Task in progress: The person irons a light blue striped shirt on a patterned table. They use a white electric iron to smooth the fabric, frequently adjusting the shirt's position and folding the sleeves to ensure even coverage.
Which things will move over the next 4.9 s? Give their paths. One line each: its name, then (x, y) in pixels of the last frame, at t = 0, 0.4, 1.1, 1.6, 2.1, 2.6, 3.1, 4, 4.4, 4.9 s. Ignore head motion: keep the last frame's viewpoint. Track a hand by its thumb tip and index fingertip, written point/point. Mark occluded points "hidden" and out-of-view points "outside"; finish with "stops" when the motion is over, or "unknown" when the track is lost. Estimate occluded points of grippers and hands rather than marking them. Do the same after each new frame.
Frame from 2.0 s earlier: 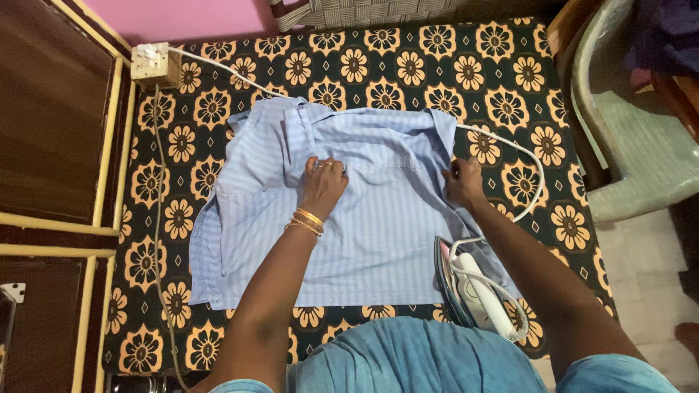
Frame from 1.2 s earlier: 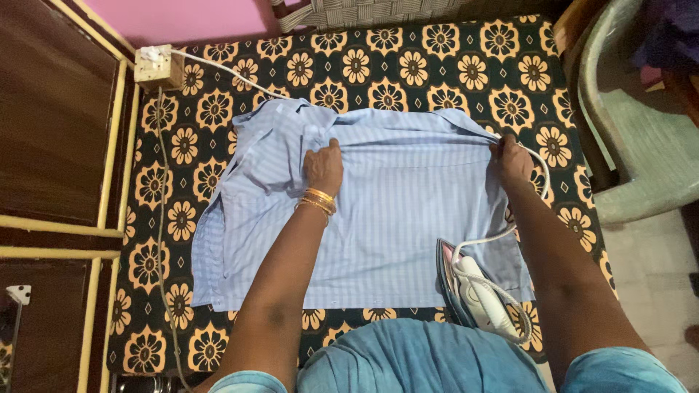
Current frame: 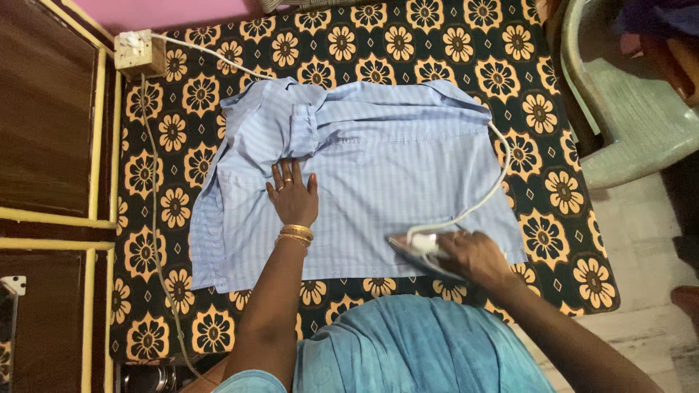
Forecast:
white electric iron: (430, 253) (426, 256) (391, 164) (363, 162) (345, 175) (403, 167) (367, 202) (397, 218) (430, 196) (430, 196)
left hand: (313, 175)/(294, 159) (320, 198)/(303, 180) (329, 228)/(303, 211) (330, 226)/(308, 207) (306, 194)/(291, 175) (290, 187)/(279, 171) (321, 163)/(317, 143) (333, 199)/(325, 180) (333, 205)/(323, 186) (334, 205)/(322, 186)
right hand: (440, 259)/(442, 237) (434, 260)/(434, 239) (381, 157)/(391, 143) (351, 158)/(361, 143) (335, 172)/(341, 155) (394, 153)/(407, 143) (359, 199)/(367, 178) (391, 211)/(406, 195) (473, 135)/(484, 135) (547, 95)/(559, 87)

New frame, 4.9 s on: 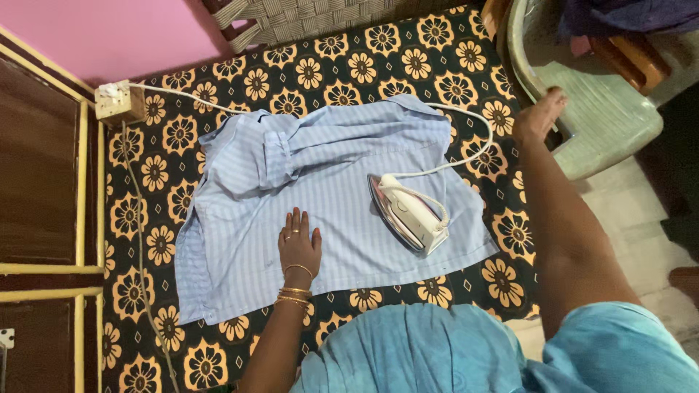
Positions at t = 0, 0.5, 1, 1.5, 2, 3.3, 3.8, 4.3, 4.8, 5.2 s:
white electric iron: (410, 213) (410, 213) (410, 213) (410, 213) (410, 213) (436, 176) (430, 188) (390, 174) (333, 163) (345, 236)
left hand: (316, 230)/(303, 213) (317, 230)/(304, 213) (317, 231)/(304, 213) (316, 232)/(302, 214) (317, 232)/(303, 215) (313, 233)/(300, 216) (312, 232)/(300, 215) (312, 189)/(307, 167) (293, 180)/(291, 168) (246, 278)/(232, 284)
right hand: (509, 106)/(519, 98) (406, 177)/(400, 169) (515, 126)/(525, 112) (473, 226)/(483, 224) (459, 215)/(467, 203) (443, 170)/(447, 156) (436, 183)/(444, 173) (395, 166)/(400, 161) (336, 157)/(337, 148) (352, 229)/(352, 219)

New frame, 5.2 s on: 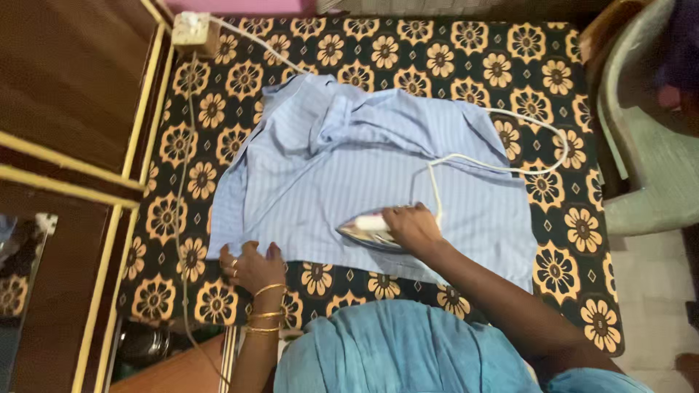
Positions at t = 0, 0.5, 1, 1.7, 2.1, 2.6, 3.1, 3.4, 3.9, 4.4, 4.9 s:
light blue striped shirt: (371, 180) (369, 182) (358, 182) (366, 186) (366, 186) (366, 186) (366, 186) (366, 186) (370, 199) (373, 191) (374, 189)
white electric iron: (379, 230) (410, 189) (387, 238) (479, 228) (462, 244) (502, 187) (418, 214) (390, 170) (357, 178) (343, 176) (314, 177)
left hand: (275, 245)/(260, 247) (260, 242)/(250, 246) (260, 248)/(248, 241) (337, 263)/(344, 251) (326, 267)/(339, 252) (329, 266)/(342, 257) (337, 274)/(345, 262) (329, 272)/(342, 263) (239, 203)/(220, 192) (240, 181)/(221, 182) (244, 190)/(209, 196)
right hand: (389, 225)/(391, 216) (413, 188)/(423, 174) (388, 234)/(396, 220) (481, 228)/(482, 209) (471, 246)/(462, 228) (504, 185)/(516, 170) (420, 212)/(430, 201) (390, 164)/(399, 155) (357, 170)/(362, 160) (342, 168)/(348, 159) (310, 172)/(316, 161)

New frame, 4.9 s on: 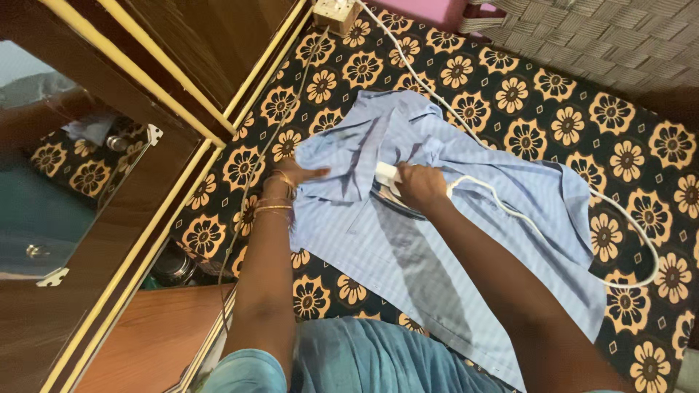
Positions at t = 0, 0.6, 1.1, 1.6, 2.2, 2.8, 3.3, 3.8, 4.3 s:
light blue striped shirt: (448, 224) (445, 224) (428, 221) (413, 209) (408, 214) (403, 209) (404, 207) (399, 205) (395, 206)
white electric iron: (396, 188) (393, 201) (357, 185) (322, 196) (312, 219) (338, 281) (329, 289) (404, 229) (455, 280)
left hand: (327, 172)/(292, 162) (297, 158)/(290, 144) (280, 169)/(267, 159) (260, 200)/(249, 202) (266, 216)/(247, 208) (258, 219)/(262, 216) (264, 217)/(255, 209) (288, 224)/(255, 207) (285, 221)/(259, 207)
right hand: (397, 183)/(406, 174) (396, 198)/(404, 187) (357, 177)/(368, 168) (327, 193)/(333, 179) (319, 212)/(326, 197) (352, 268)/(361, 251) (341, 274)/(349, 251) (404, 212)/(418, 203) (453, 261)/(468, 257)

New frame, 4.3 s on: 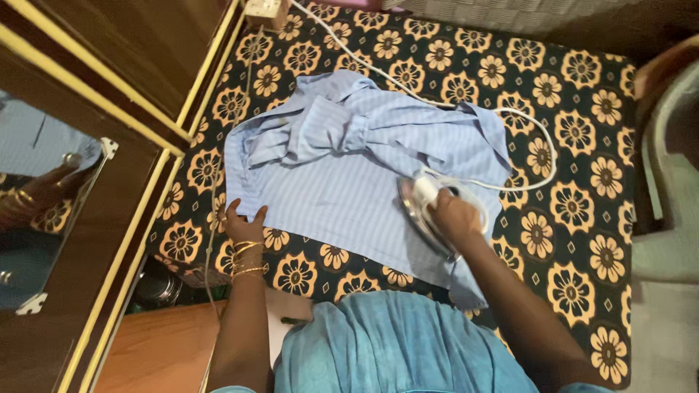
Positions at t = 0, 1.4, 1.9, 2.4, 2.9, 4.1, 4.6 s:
light blue striped shirt: (369, 175) (404, 188) (404, 211) (417, 221) (442, 225) (339, 231) (354, 192)
white electric iron: (431, 214) (568, 311) (560, 309) (593, 308) stops
left hand: (268, 208)/(239, 200) (288, 236)/(306, 220) (278, 198)/(266, 200) (374, 203)/(366, 204) (381, 272)/(386, 258) outside (338, 45)/(337, 51)
right hand: (430, 206)/(443, 200) (575, 299)/(592, 292) (546, 293)/(566, 296) (478, 254)/(478, 229) (407, 307)/(406, 285) (562, 295)/(559, 295) (550, 243)/(553, 249)

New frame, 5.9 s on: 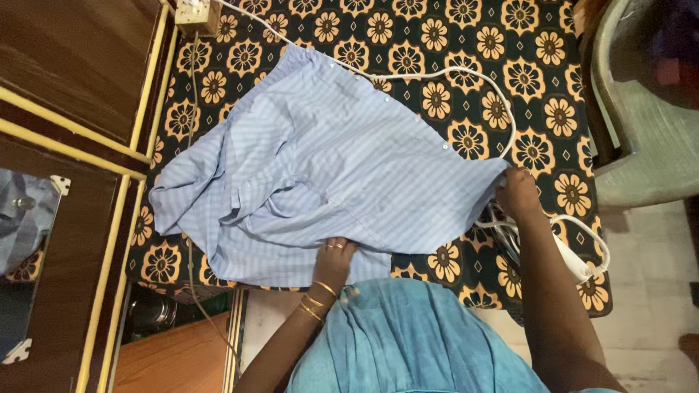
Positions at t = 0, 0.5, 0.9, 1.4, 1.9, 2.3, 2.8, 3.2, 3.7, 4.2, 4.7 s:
white electric iron: (549, 251) (549, 251) (549, 251) (549, 251) (530, 239) (508, 232) (477, 203) (445, 234) (452, 207) (452, 207) (450, 214)
left hand: (352, 251)/(352, 244) (284, 264)/(285, 270) (368, 278)/(361, 252) (383, 257)/(388, 249) (394, 265)/(395, 250) (388, 256)/(394, 246) (383, 257)/(386, 252) (377, 253)/(385, 238) (388, 234)/(383, 229) (381, 275)/(389, 270) (351, 248)/(357, 245)
right hand: (502, 187)/(503, 177) (492, 196)/(488, 182) (501, 191)/(502, 174) (512, 196)/(510, 187) (545, 229)/(567, 220) (514, 241)/(531, 235) (478, 201)/(496, 205) (451, 234)/(466, 234) (459, 203)/(475, 205) (459, 204)/(476, 202) (463, 214)/(479, 207)

